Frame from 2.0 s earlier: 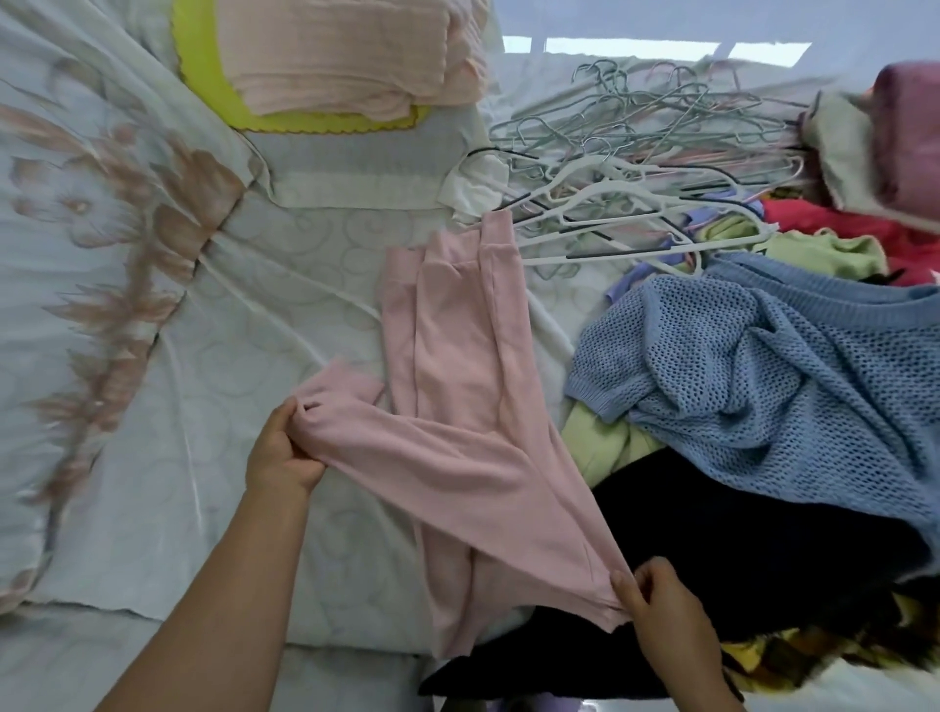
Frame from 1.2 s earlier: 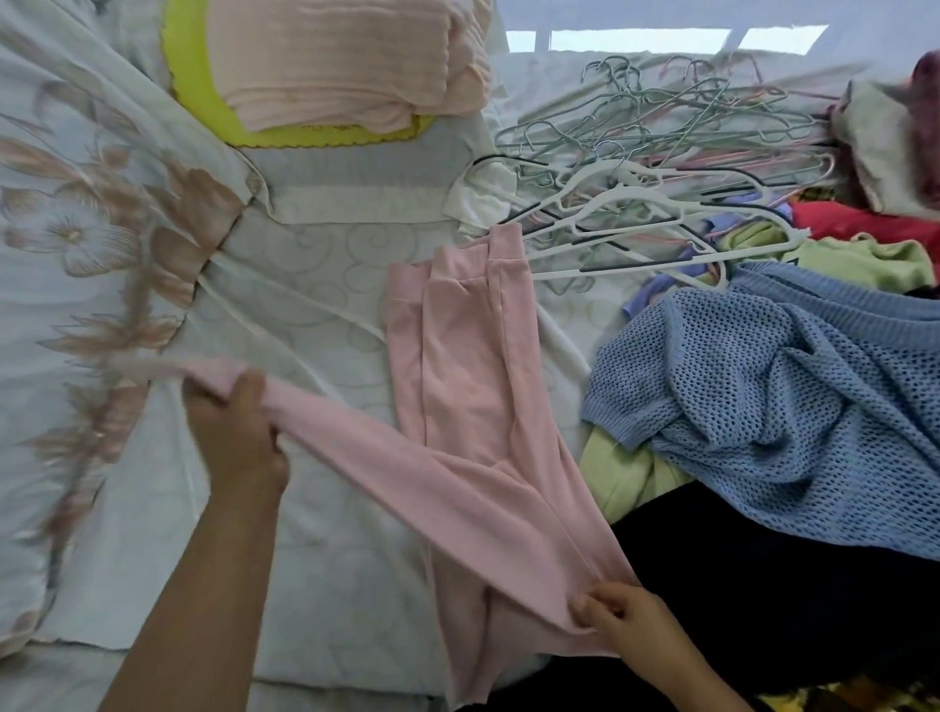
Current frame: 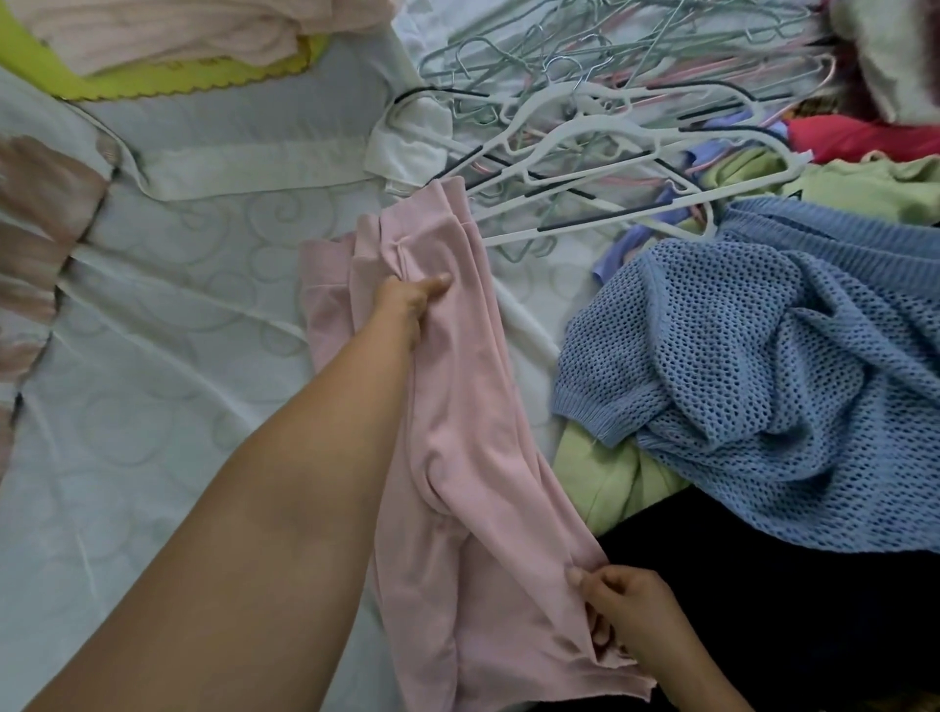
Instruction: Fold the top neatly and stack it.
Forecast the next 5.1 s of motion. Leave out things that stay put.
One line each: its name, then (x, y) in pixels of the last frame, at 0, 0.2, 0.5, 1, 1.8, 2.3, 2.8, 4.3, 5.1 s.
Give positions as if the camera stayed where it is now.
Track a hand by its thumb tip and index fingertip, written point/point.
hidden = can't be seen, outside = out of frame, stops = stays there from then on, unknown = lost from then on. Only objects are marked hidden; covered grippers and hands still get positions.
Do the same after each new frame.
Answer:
pink lettered sweatshirt: (463, 462) (465, 461) (454, 463) (455, 468) (479, 489) (444, 372) (443, 380) (925, 287) (839, 87)
left hand: (455, 277)/(439, 278) (474, 275)/(442, 269) (409, 260)/(394, 253) (426, 383)/(414, 384) (387, 688)/(401, 683) (271, 391)/(307, 380) (341, 398)/(338, 428) outside outside/(908, 74)
right hand: (565, 571)/(593, 618) (566, 570)/(594, 617) (565, 569)/(592, 611) (564, 565)/(594, 612) (579, 654)/(584, 663) (458, 321)/(462, 339) (454, 371)/(482, 377) outside outside

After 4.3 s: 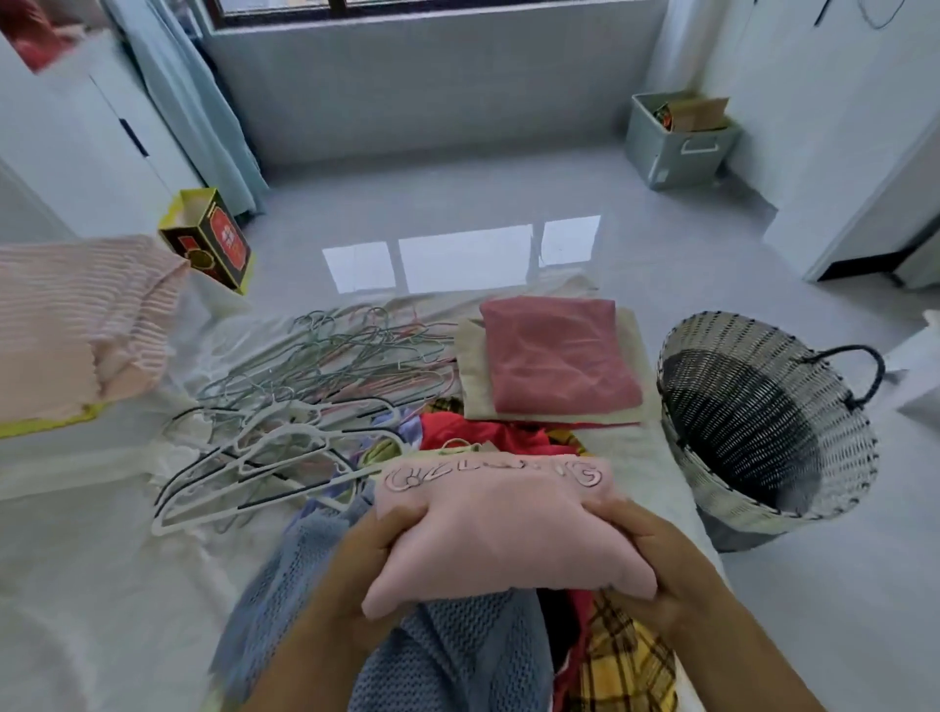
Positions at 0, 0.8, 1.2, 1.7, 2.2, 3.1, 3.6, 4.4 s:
pink lettered sweatshirt: (502, 526) (546, 354) (550, 353) (567, 350) stops
blue knit top: (426, 646) (426, 646) (426, 646) (417, 623) (403, 637) hidden hidden hidden
left hand: (416, 504)/(436, 492) (510, 390)/(496, 379) (501, 372)/(482, 363) (349, 581)/(334, 575) (315, 706)/(293, 709) unknown
right hand: (575, 510)/(543, 489) (598, 384)/(591, 379) (604, 383)/(602, 381) (492, 499)/(487, 511) (440, 568)/(439, 557) unknown

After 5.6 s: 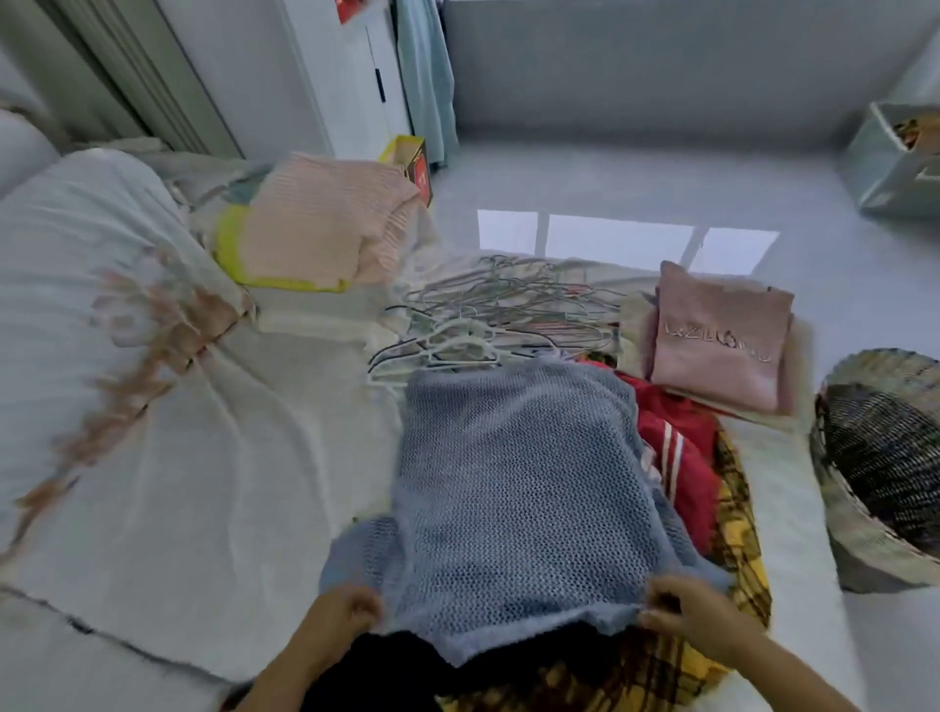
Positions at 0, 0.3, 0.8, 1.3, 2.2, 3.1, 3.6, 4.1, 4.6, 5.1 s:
blue knit top: (521, 506) (520, 509) (523, 508) (524, 509) (517, 507) (512, 480) (505, 471) (507, 477) (511, 466) (529, 516)
left hand: (373, 623)/(381, 635) (377, 593)/(379, 601) (328, 552)/(332, 542) (418, 609)/(421, 620) (480, 579)/(480, 572) (530, 521)/(531, 514) (507, 504)/(504, 499) (459, 431)/(446, 430) (482, 388)/(478, 390) (471, 551)/(446, 529)
right hand: (632, 611)/(652, 623) (695, 563)/(687, 588) (708, 554)/(700, 547) (569, 580)/(572, 554) (522, 572)/(523, 579) (584, 396)/(589, 398) (536, 392)/(533, 387) (469, 465)/(486, 480) (470, 498)/(488, 498) (593, 553)/(620, 540)

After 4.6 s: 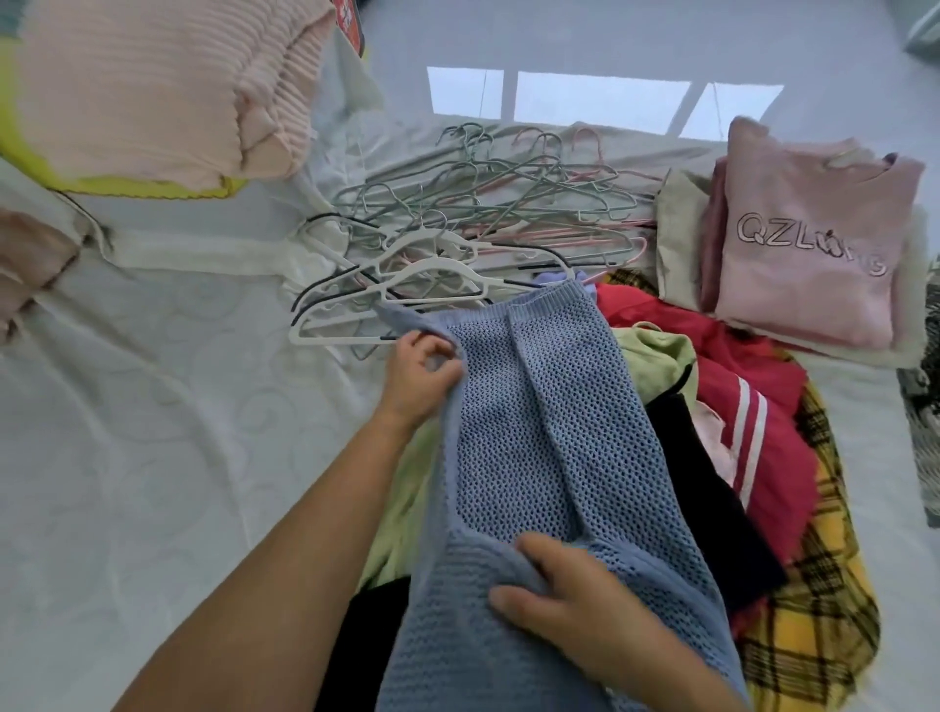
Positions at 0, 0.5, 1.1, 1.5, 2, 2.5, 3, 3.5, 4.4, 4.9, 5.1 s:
blue knit top: (536, 499) (563, 552) (579, 630) (572, 603) (522, 450) (517, 444) (522, 434) (542, 436) outside (827, 231) (805, 228)
left hand: (473, 354)/(466, 356) (480, 617)/(437, 578) outside (417, 606)/(430, 590) (411, 462)/(418, 481) (401, 402)/(427, 411) (421, 416)/(441, 426) (438, 412)/(443, 405) (825, 145)/(801, 142) (804, 273)/(771, 241) (781, 272)/(742, 248)
right hand: (478, 582)/(510, 585) (664, 606)/(699, 578) outside outside/(704, 627) (617, 424)/(636, 425) (569, 394)/(617, 377) (592, 375)/(589, 393) (608, 416)/(602, 419) outside (841, 248)/(848, 216) (814, 247)/(816, 218)

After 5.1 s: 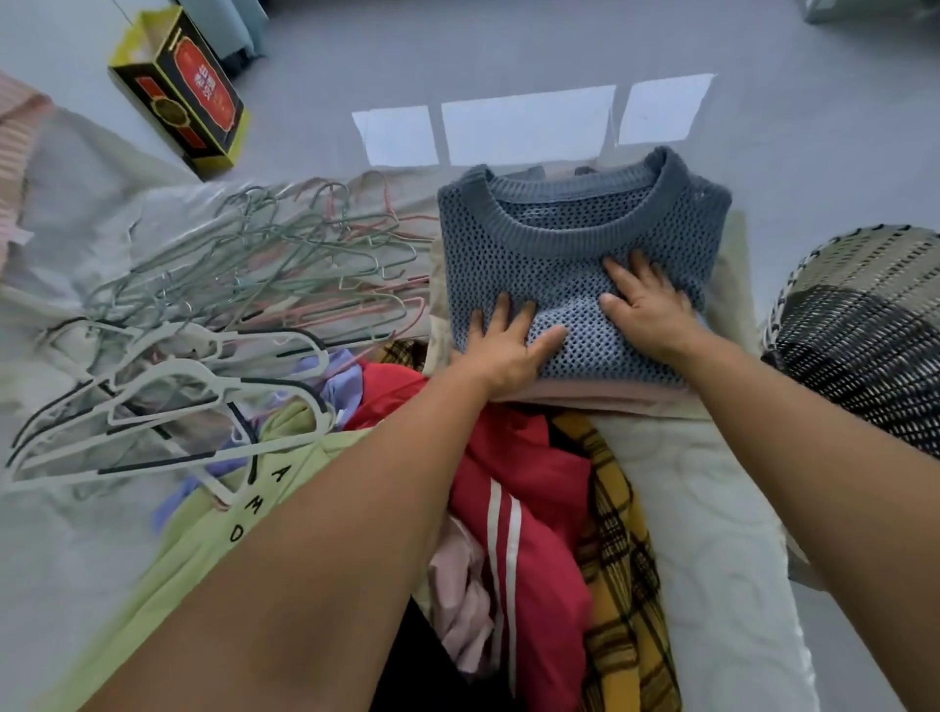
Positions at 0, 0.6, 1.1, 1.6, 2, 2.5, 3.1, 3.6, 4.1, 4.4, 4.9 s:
black sweatpants: (419, 668) outside outside hidden hidden hidden hidden hidden hidden hidden hidden
left hand: (556, 329)/(528, 298) (234, 695)/(257, 649) outside unknown
right hand: (600, 290)/(606, 251) (355, 634)/(398, 598) outside unknown

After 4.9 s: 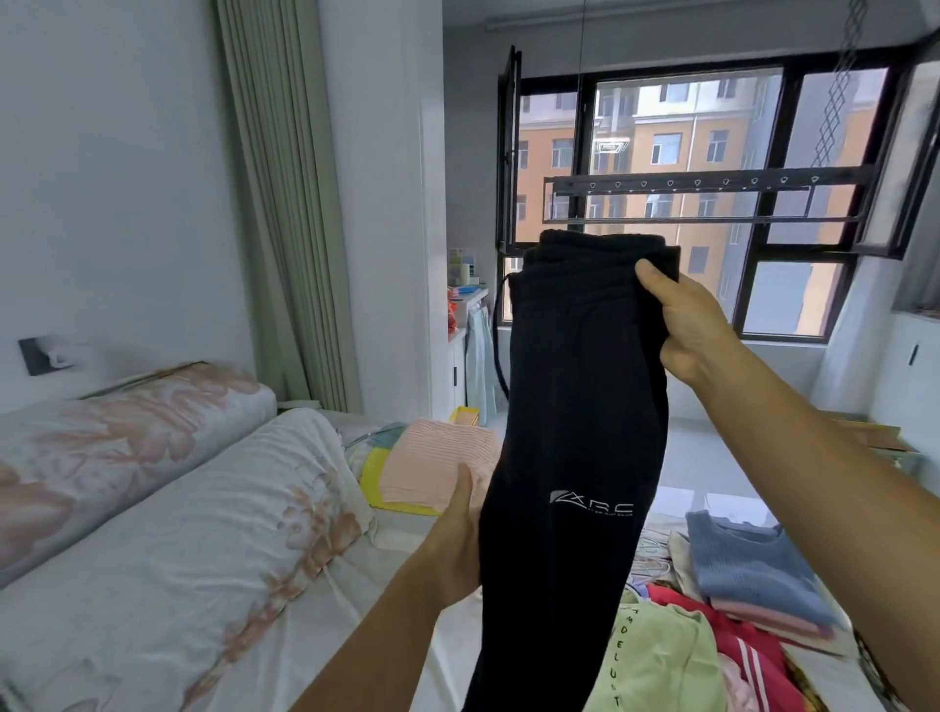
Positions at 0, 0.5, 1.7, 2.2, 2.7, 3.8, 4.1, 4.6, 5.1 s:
black sweatpants: (573, 470) (575, 467) (433, 366) (447, 543) (415, 608) (415, 636) (419, 547) (419, 679) (425, 673)
left hand: (467, 467)/(535, 494) (440, 469)/(443, 464) (343, 399)/(344, 398) (356, 658)/(354, 660) (339, 677)/(339, 678) (387, 610)/(388, 623) (389, 538)/(392, 540) (389, 706)/(388, 711) (402, 669)/(391, 693)
right hand: (636, 260)/(620, 259) (659, 288)/(644, 288) (474, 296)/(468, 295) (476, 473)/(471, 480) (443, 511)/(448, 516) (443, 597)/(441, 611) (448, 530)/(447, 542) (461, 685)/(463, 698) (456, 668)/(460, 685)

